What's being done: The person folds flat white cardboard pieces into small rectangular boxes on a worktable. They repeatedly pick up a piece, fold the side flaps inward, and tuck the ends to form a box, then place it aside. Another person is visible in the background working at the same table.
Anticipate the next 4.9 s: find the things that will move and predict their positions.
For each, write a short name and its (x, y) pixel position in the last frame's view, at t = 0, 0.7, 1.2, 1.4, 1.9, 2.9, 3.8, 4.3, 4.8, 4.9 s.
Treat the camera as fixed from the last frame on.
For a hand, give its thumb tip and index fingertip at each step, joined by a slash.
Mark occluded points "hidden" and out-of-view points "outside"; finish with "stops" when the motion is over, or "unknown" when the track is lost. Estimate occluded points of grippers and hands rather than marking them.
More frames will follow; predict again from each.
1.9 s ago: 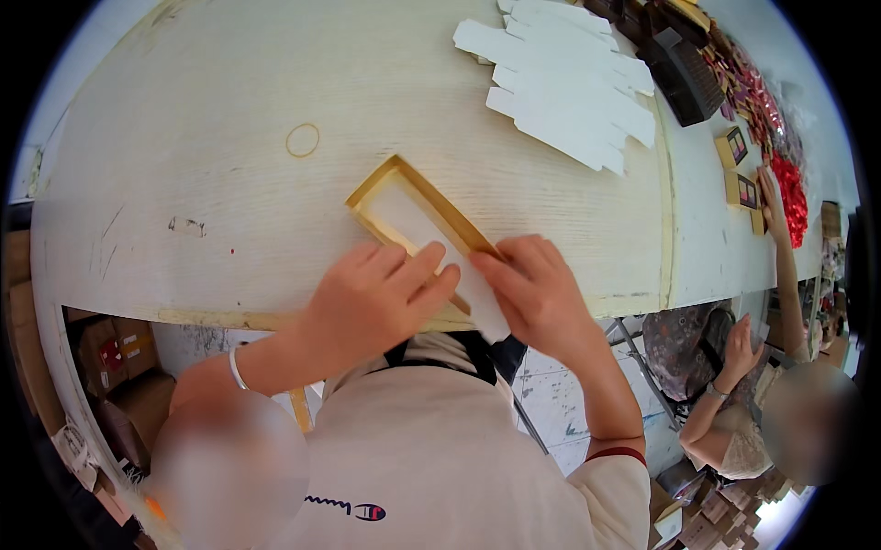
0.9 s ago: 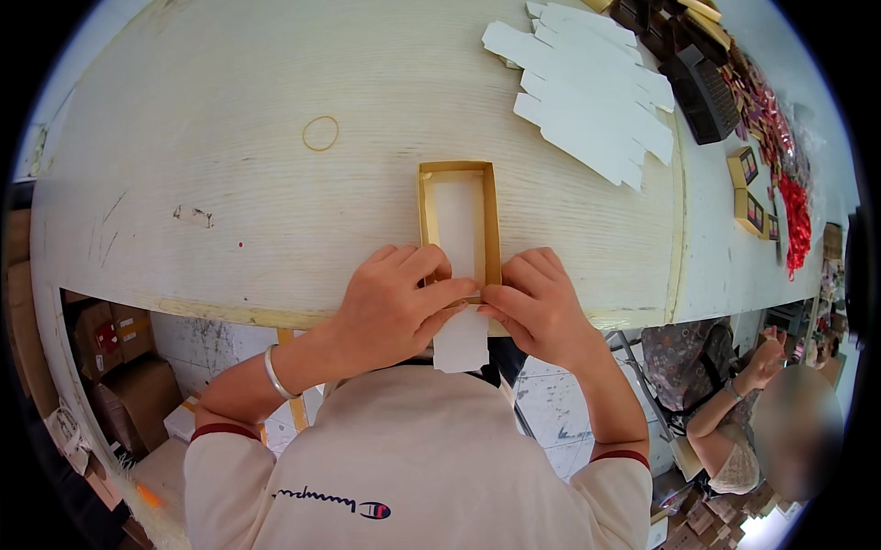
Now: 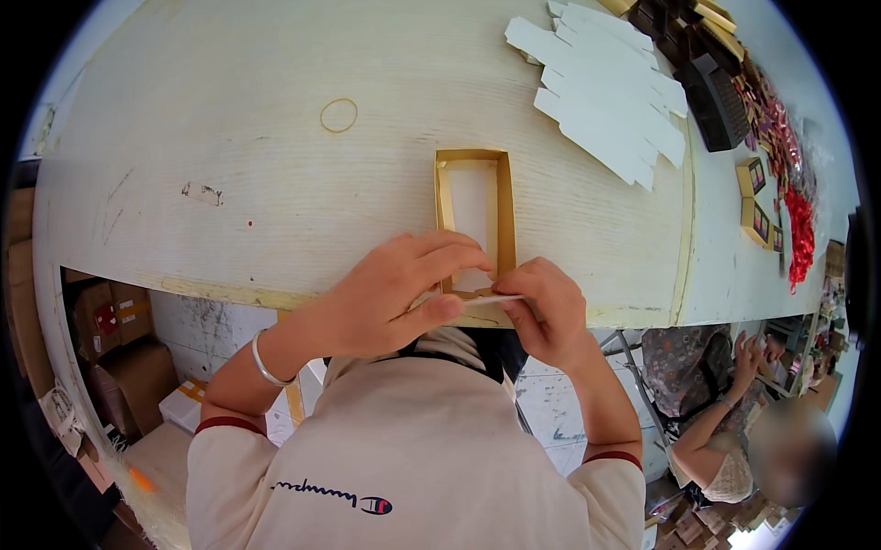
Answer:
gold and white cardboard box: (606, 89) (606, 89) (606, 89) (606, 89) (606, 89) (600, 88) (517, 181) (457, 220) (456, 254) (456, 255)
left hand: (468, 302)/(481, 273) (453, 295)/(464, 278) (449, 291)/(456, 284) (442, 297)/(461, 284) (451, 301)/(461, 292) (419, 271)/(421, 266) (445, 349)/(444, 339) (441, 305)/(435, 293) (440, 335)/(440, 308) (441, 329)/(434, 312)
right hand: (499, 301)/(499, 286) (491, 302)/(483, 274) (497, 303)/(489, 292) (486, 299)/(488, 289) (489, 305)/(484, 296) (589, 173)/(603, 140) (543, 301)/(545, 285) (500, 300)/(506, 284) (487, 333)/(487, 311) (489, 321)/(487, 305)

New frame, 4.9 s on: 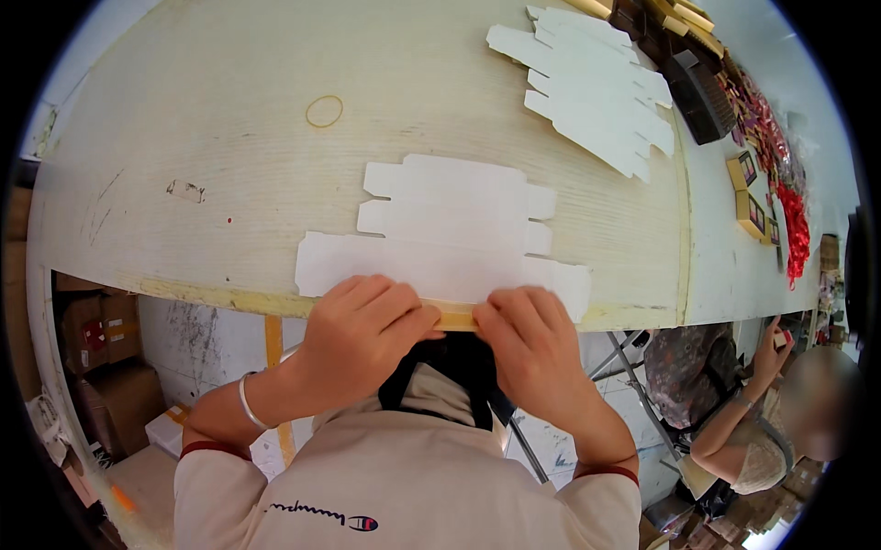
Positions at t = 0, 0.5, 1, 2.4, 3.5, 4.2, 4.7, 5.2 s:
gold and white cardboard box: (446, 258) (454, 233) (441, 263) (430, 273) (456, 245) (450, 234) (445, 236) (435, 229)
left hand: (431, 336)/(423, 317) (436, 278)/(430, 245) (415, 220)/(451, 198) (420, 327)/(406, 290) (380, 363)/(408, 326) (440, 323)/(447, 303) (435, 315)/(452, 308) (427, 336)/(456, 304)
right hand: (483, 328)/(481, 308) (475, 317)/(477, 310) (475, 360)/(481, 326) (465, 312)/(479, 309) (442, 356)/(448, 332) (455, 310)/(439, 274) (500, 352)/(466, 325) (480, 325)/(479, 306)

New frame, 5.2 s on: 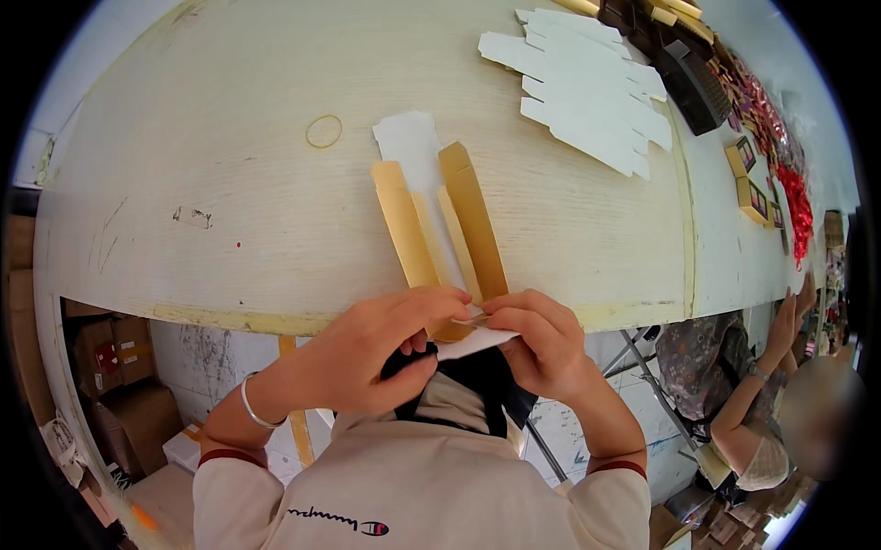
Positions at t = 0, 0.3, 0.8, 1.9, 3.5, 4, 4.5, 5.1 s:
gold and white cardboard box: (440, 242) (440, 237) (460, 235) (469, 241) (477, 255) (479, 250) (469, 273) (462, 274)
left hand: (439, 348)/(465, 315) (449, 340)/(453, 309) (450, 305)/(453, 292) (444, 336)/(448, 318) (423, 350)/(431, 344) (418, 341)/(428, 324) (415, 262)/(437, 220) (471, 260)/(481, 249)
right hand: (490, 334)/(488, 316) (475, 333)/(478, 284) (471, 325)/(482, 285) (469, 340)/(473, 326) (460, 367)/(451, 345) (444, 367)/(453, 329) (455, 324)/(451, 308) (524, 328)/(509, 301)

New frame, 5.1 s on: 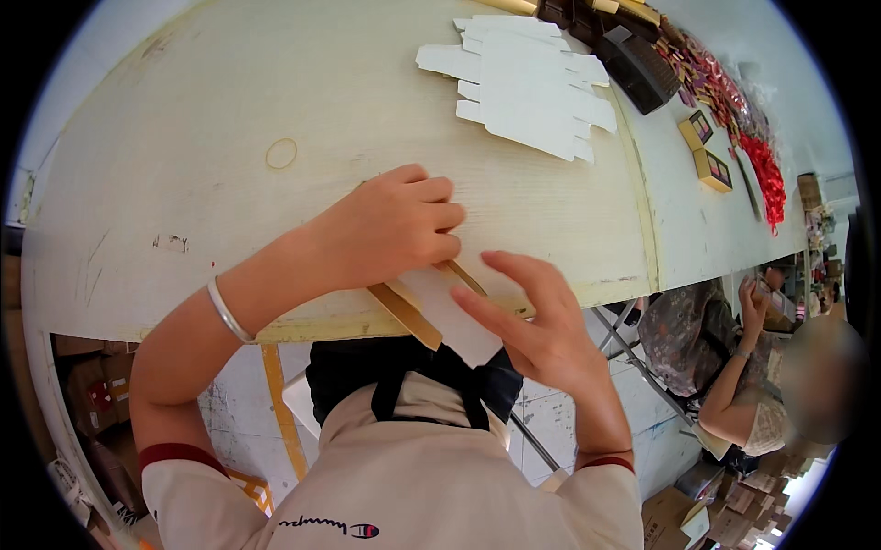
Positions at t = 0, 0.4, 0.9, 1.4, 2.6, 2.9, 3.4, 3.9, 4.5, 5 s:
gold and white cardboard box: (420, 272) (389, 274) (418, 250) (411, 240) (418, 229) (412, 224) (413, 219) (420, 215) (435, 223) (437, 227)
left hand: (428, 258)/(436, 247) (394, 361)/(397, 321) (400, 329)/(392, 315) (419, 315)/(422, 308) (429, 305)/(425, 294) (416, 301)/(417, 273) (406, 288)/(406, 245) (405, 295)/(411, 283) (389, 299)/(397, 294) (382, 308)/(397, 280)
right hand: (484, 317)/(463, 291) (469, 335)/(443, 302) (456, 321)/(460, 308) (452, 320)/(447, 299) (453, 330)/(450, 322) (449, 306)/(447, 294) (440, 291)/(430, 266) (444, 299)/(434, 272) (444, 305)/(434, 293) (420, 322)/(407, 291)

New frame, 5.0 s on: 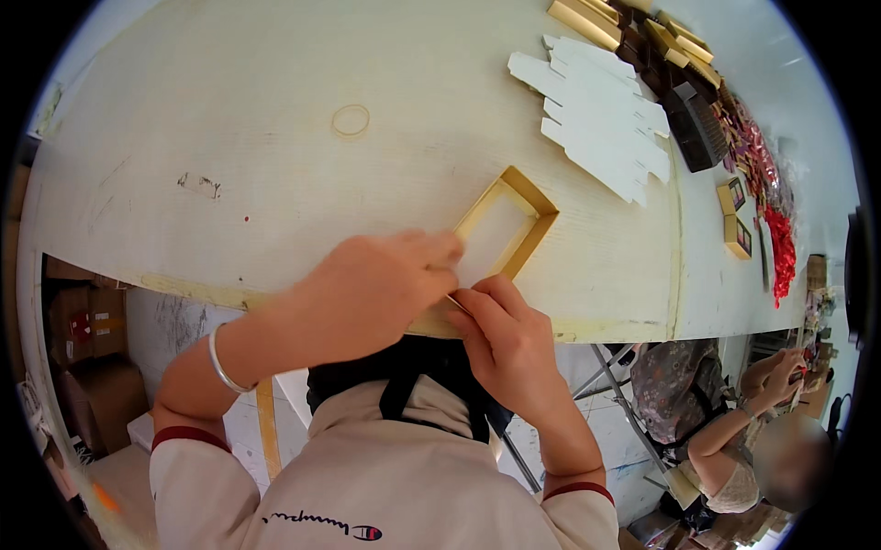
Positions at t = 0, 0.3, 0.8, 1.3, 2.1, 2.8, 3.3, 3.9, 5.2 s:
gold and white cardboard box: (496, 236) (483, 258) (478, 285) (606, 111) hidden hidden hidden hidden hidden
gold and white cardboard box: (599, 113) (599, 113) (599, 113) (599, 113) (582, 141) (468, 242) (456, 265) (460, 268) (452, 255)
left hand: (422, 307)/(445, 281) (441, 340)/(447, 257) (418, 321)/(432, 254) (403, 324)/(389, 210) unknown
right hand: (456, 327)/(452, 294) (465, 325)/(454, 291) (502, 320)/(515, 248) (609, 209)/(669, 127) (602, 253)/(605, 216) (504, 322)/(518, 311) (486, 334)/(496, 300) (491, 322)/(498, 314) (448, 356)/(459, 327)

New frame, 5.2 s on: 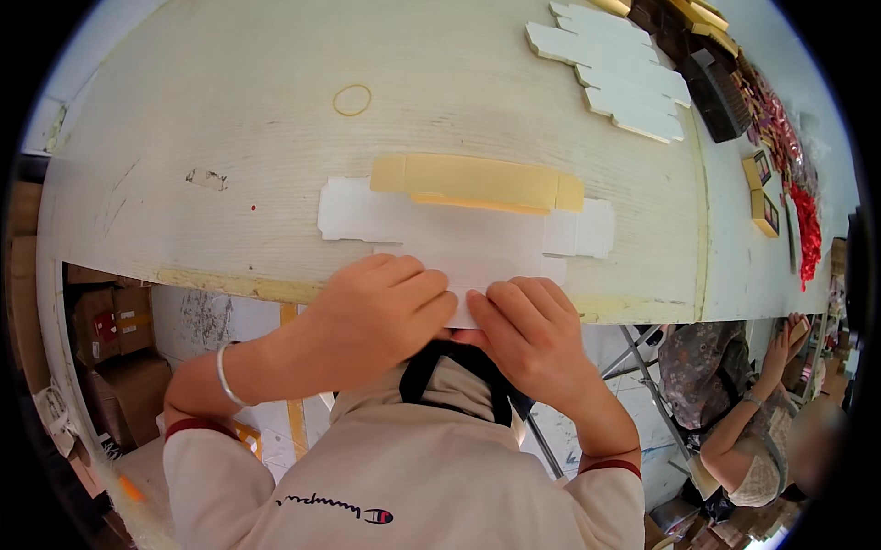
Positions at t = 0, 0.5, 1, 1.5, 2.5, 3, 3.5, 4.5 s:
gold and white cardboard box: (468, 231) (461, 234) (459, 262) (464, 256) (494, 234) (469, 208) (471, 204) (461, 185)
left hand: (436, 338)/(436, 315) (439, 298)/(448, 271) (438, 308)/(438, 288) (428, 225)/(437, 188) (421, 320)/(452, 289) (454, 298)/(448, 283) (470, 283)/(472, 272) (455, 267)/(466, 236)
right hand: (466, 337)/(476, 306) (506, 295)/(511, 273) (504, 315)/(493, 291) (505, 307)/(496, 286) (481, 340)/(497, 317) (504, 313)/(509, 285) (496, 294)/(478, 245) (491, 279)/(498, 259)

